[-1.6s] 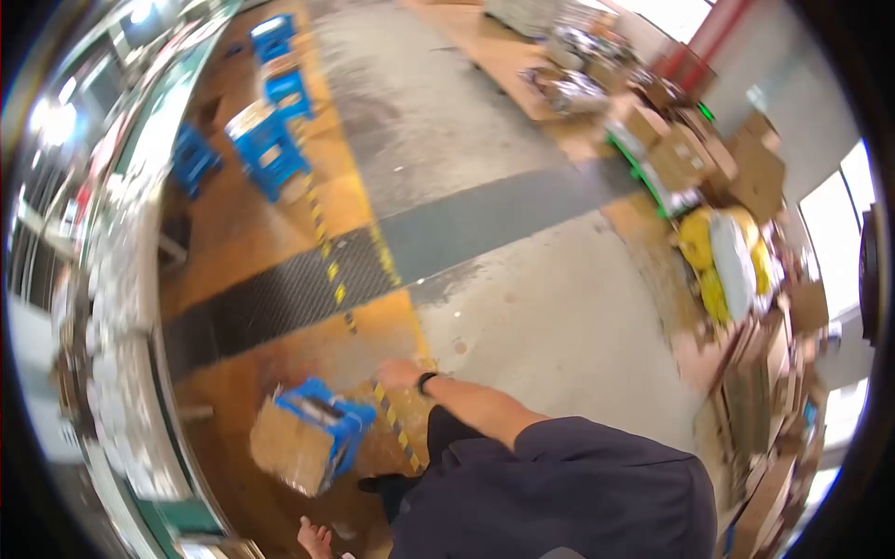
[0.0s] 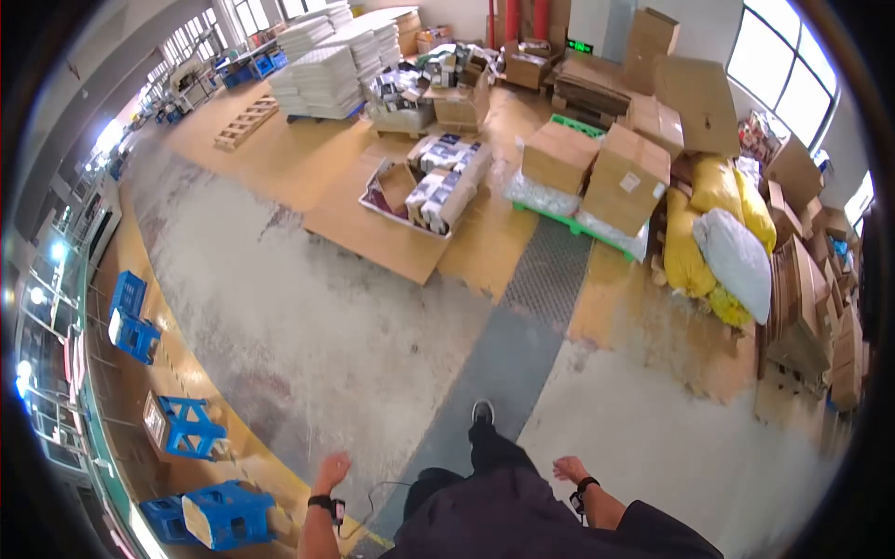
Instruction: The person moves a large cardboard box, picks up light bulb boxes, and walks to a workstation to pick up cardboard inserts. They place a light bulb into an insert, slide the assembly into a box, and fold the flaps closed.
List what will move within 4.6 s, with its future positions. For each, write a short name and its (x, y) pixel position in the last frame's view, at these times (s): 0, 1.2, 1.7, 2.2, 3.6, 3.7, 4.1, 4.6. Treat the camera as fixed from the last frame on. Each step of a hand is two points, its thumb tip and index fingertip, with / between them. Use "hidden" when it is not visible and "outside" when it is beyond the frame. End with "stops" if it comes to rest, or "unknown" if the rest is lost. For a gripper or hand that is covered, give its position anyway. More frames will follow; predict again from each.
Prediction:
left hand: (348, 462)/(344, 457) (382, 228)/(381, 234) (392, 234)/(390, 243) (420, 215)/(417, 223) (453, 182)/(451, 187) (460, 187)/(459, 190) (509, 191)/(504, 192) (603, 218)/(597, 220)
right hand: (552, 468)/(552, 471) (534, 317)/(532, 324) (554, 210)/(552, 217) (568, 231)/(568, 241) (537, 265)/(533, 271) (538, 288)/(534, 296) (550, 309)/(543, 311) (519, 342)/(514, 345)

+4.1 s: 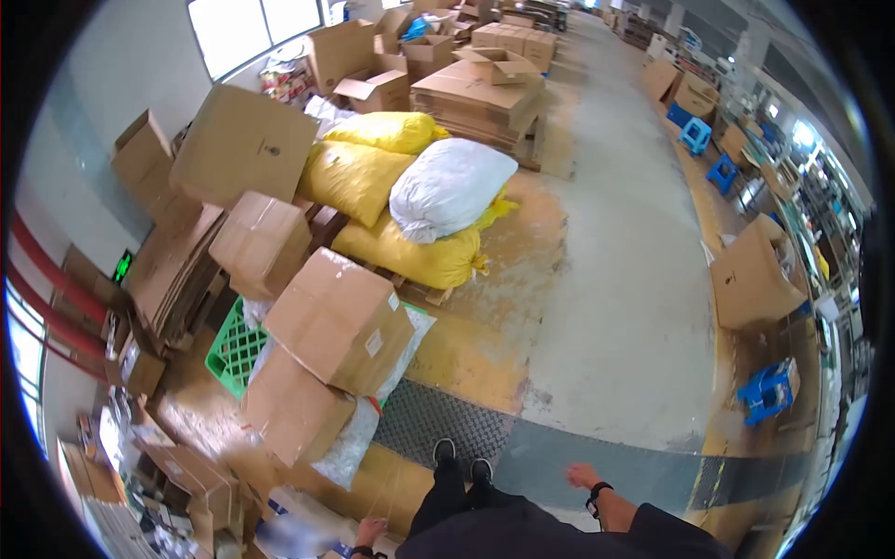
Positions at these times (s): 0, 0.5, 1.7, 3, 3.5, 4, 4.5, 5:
left hand: (383, 517)/(383, 521) (432, 403)/(430, 408) (551, 330)/(545, 333) unknown
right hand: (562, 473)/(565, 480) (574, 486)/(575, 490) (532, 487)/(522, 488) unknown

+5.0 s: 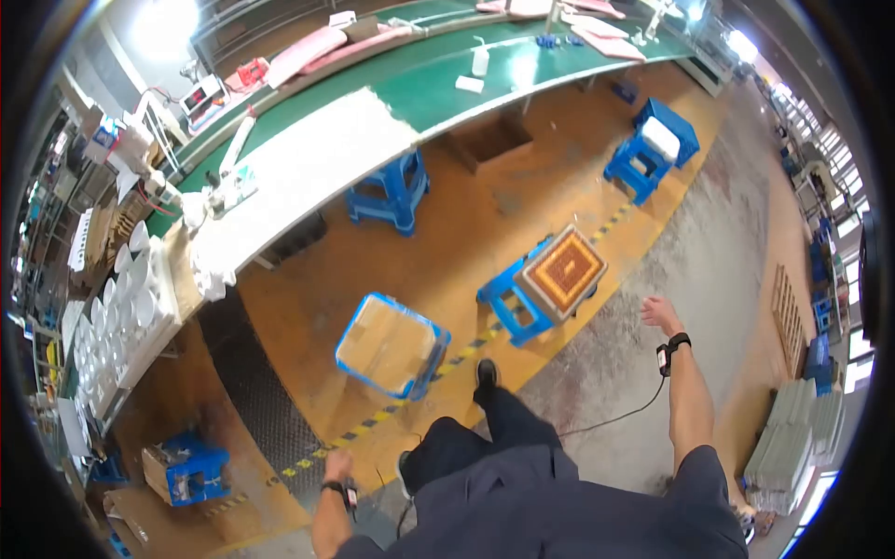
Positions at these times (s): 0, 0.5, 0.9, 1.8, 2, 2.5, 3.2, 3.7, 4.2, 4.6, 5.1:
pink perforated foam tray: (305, 55) (305, 55) (305, 55) (288, 27) (287, 30) outside (406, 18) stops
left hand: (348, 453)/(349, 458) (386, 448)/(389, 451) (349, 303)/(354, 307) (413, 255)/(424, 258) (431, 251)/(443, 251) (354, 225)/(359, 234) (329, 36)/(326, 49) (325, 59)/(330, 67) (310, 49)/(308, 63) (307, 49)/(313, 57) (312, 51)/(314, 66)
right hand: (641, 299)/(640, 304) (495, 77)/(492, 87) (400, 22)/(406, 39) outside/(321, 3) outside/(322, 2) outside outside (299, 50)/(305, 47) (297, 55)/(304, 52) (308, 55)/(317, 47) (313, 50)/(314, 45)

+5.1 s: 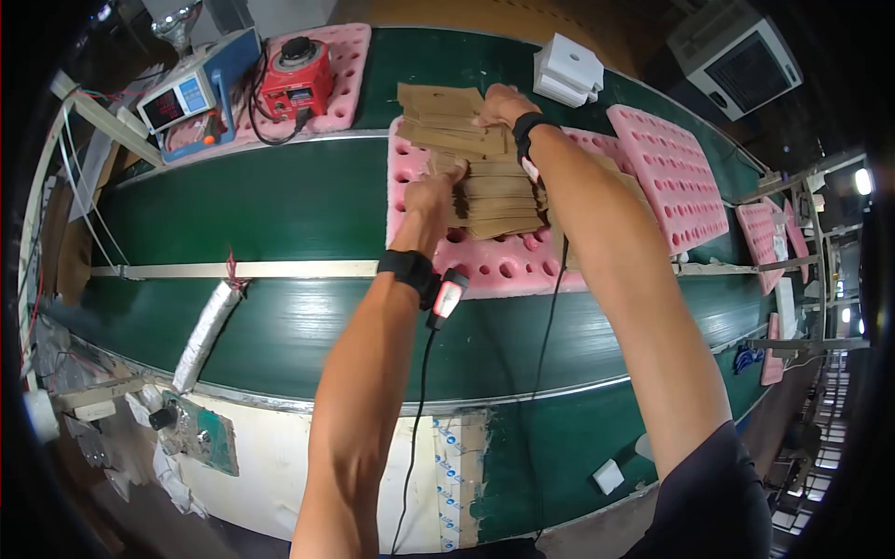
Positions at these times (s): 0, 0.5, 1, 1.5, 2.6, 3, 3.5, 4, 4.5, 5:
stack of brown cardboard inserts: (478, 165) (474, 165) (385, 422) (384, 507) (369, 507) (394, 504) (411, 508) outside outside (179, 461)
left hand: (460, 155)/(447, 178) (471, 172)/(460, 178) (376, 511)/(356, 466) (301, 506)/(273, 479) (386, 530)/(338, 502) (364, 527)/(328, 498) (405, 534)/(358, 491) outside/(298, 554) outside (126, 533)/(127, 524)
right hand: (472, 123)/(483, 97) (408, 116)/(433, 108) (345, 493)/(344, 419) (437, 548)/(449, 513) (378, 552)/(353, 542) (415, 544)/(399, 522) (418, 548)/(401, 529) outside outside (169, 485)/(176, 472)

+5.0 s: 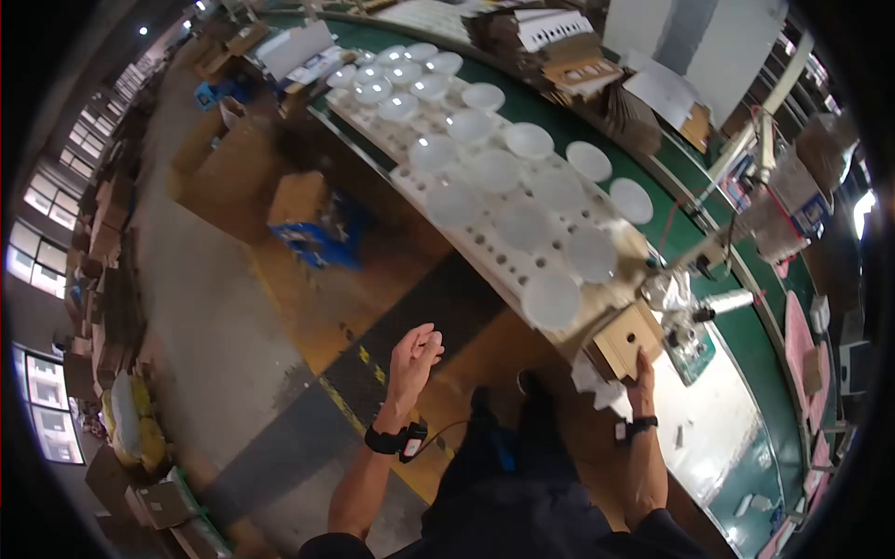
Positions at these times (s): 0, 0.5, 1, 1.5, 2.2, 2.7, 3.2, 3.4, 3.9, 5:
white LED light bulb: (551, 299) (551, 299) (551, 299) (551, 299) (551, 299) (556, 295) (489, 267) (395, 188) (361, 174) (310, 58)
left hand: (439, 336)/(434, 325) (430, 242)/(426, 229) (331, 196)/(336, 186) (366, 187)/(377, 173) (467, 238)/(482, 206) (463, 240)/(479, 209) (395, 211)/(427, 160) (359, 185)/(394, 153) (338, 156)/(356, 138) (308, 58)/(309, 52)
right hand: (642, 351)/(632, 345) (645, 354)/(646, 356) (607, 360)/(630, 361) (560, 349)/(591, 353) (515, 291)/(581, 280) (536, 293)/(592, 280) (528, 261)/(512, 248) (443, 179)/(411, 172) (414, 168)/(377, 160) (342, 94)/(360, 98)

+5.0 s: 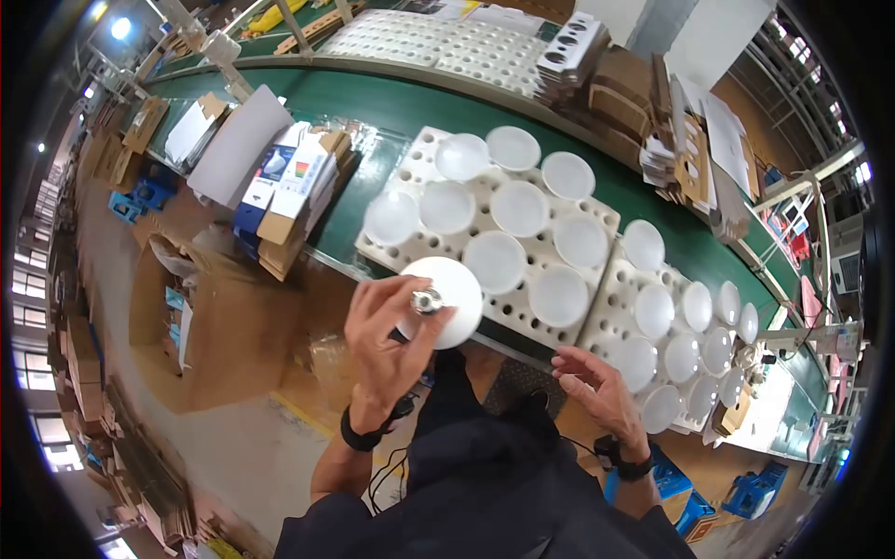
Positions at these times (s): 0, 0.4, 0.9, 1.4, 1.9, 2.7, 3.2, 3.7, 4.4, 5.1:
white LED light bulb: (438, 302) (421, 277) (338, 212) (408, 162) (526, 306) (612, 369) (662, 391) (559, 327) (356, 262) (314, 205)
single brown cardboard insert: hidden hidden hidden hidden hidden (741, 405) (767, 399) (564, 314) (345, 257) (308, 202)
left hand: (442, 313)/(427, 288) (391, 272)/(379, 251) (315, 204)/(307, 197) (378, 139)/(355, 149) (519, 287)/(474, 282) (609, 367)/(586, 354) (646, 398)/(654, 373) (537, 350)/(555, 322) (364, 287)/(353, 258) (324, 235)/(319, 212)
right hand: (565, 378)/(563, 350) (507, 279)/(461, 266) (576, 327)/(565, 315) (725, 426)/(719, 422) (728, 405)/(736, 408) (731, 403)/(733, 409) (747, 430)/(764, 414) (569, 373)/(586, 333) (351, 268)/(352, 242) (306, 211)/(301, 190)

